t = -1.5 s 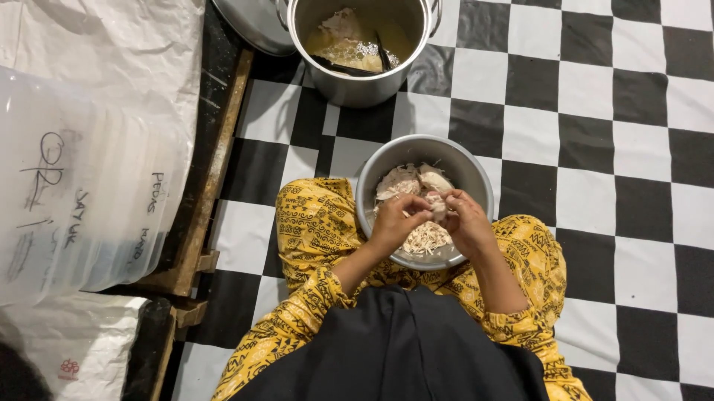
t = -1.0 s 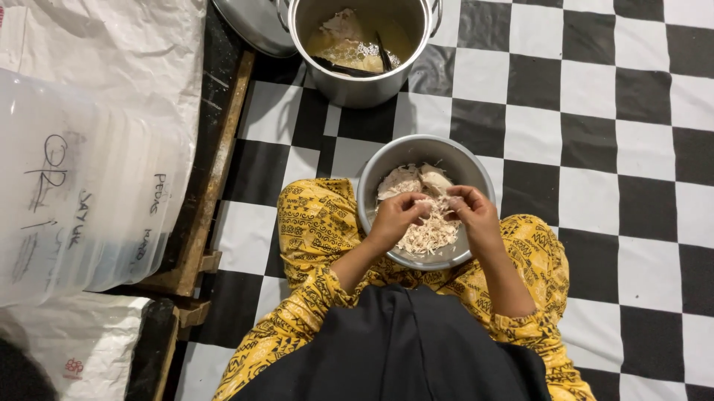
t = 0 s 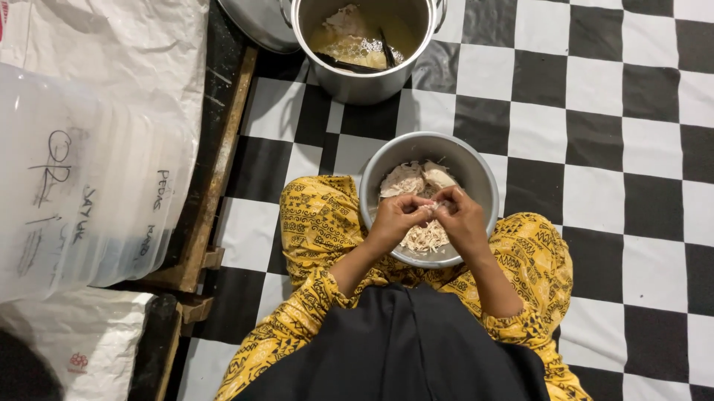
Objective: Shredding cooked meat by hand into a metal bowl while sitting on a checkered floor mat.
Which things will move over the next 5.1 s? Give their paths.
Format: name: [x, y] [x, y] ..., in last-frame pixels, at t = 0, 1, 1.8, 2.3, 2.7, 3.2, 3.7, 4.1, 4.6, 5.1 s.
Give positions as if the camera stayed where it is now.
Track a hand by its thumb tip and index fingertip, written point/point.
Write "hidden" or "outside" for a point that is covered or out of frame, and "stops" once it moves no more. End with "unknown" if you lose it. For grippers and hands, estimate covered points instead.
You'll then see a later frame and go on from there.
small piece of cooked chicken: [434, 206] [432, 205] [432, 205] [429, 205] [433, 205] [432, 200] [442, 196] [448, 194] [452, 196] [447, 201]
left hand: [430, 212]/[431, 199] [428, 213]/[428, 199] [427, 213]/[428, 194] [426, 215]/[428, 196] [425, 210]/[428, 197] [424, 204]/[422, 180] [440, 201]/[438, 190] [444, 199]/[443, 178] [444, 204]/[443, 192] [440, 207]/[438, 201]
right hand: [439, 211]/[435, 202] [441, 209]/[436, 201] [430, 213]/[430, 202] [436, 214]/[430, 203] [439, 211]/[435, 201] [439, 211]/[436, 203] [440, 203]/[440, 191] [449, 202]/[447, 190] [455, 208]/[451, 187] [454, 207]/[450, 194]

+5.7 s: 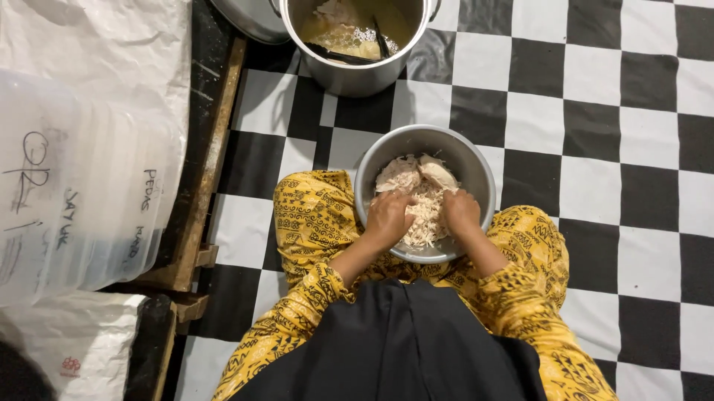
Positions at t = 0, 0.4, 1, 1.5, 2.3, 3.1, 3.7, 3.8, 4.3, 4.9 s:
left hand: [410, 217]/[412, 205] [420, 215]/[421, 203] [433, 203]/[432, 189] [431, 200]/[431, 189] [427, 202]/[429, 180] [409, 203]/[411, 197] [420, 209]/[420, 198] [420, 208]/[420, 198] [419, 204]/[421, 196] [426, 203]/[424, 192]
right hand: [449, 205]/[448, 201] [450, 211]/[448, 197] [441, 206]/[439, 193] [443, 198]/[441, 190] [435, 203]/[430, 193] [413, 198]/[410, 196] [424, 210]/[427, 197] [425, 209]/[429, 196] [436, 203]/[435, 192] [434, 204]/[429, 191]

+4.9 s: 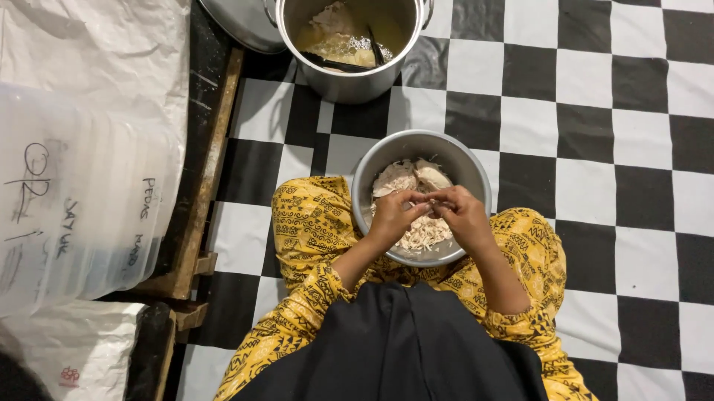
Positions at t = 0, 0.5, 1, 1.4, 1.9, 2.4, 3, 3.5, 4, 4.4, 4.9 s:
left hand: [426, 207]/[425, 196] [440, 204]/[435, 198] [414, 217]/[425, 189] [426, 207]/[420, 182] [424, 212]/[421, 193] [423, 206]/[421, 187] [419, 207]/[417, 176] [431, 211]/[430, 194] [427, 209]/[424, 200] [429, 209]/[425, 197] [429, 208]/[426, 194]
right hand: [435, 208]/[429, 195] [443, 207]/[440, 196] [436, 219]/[435, 209] [422, 212]/[425, 196] [430, 211]/[424, 195] [425, 215]/[427, 200] [426, 215]/[424, 208] [444, 194]/[435, 185] [431, 208]/[432, 192] [439, 200]/[440, 190] [437, 206]/[438, 198]

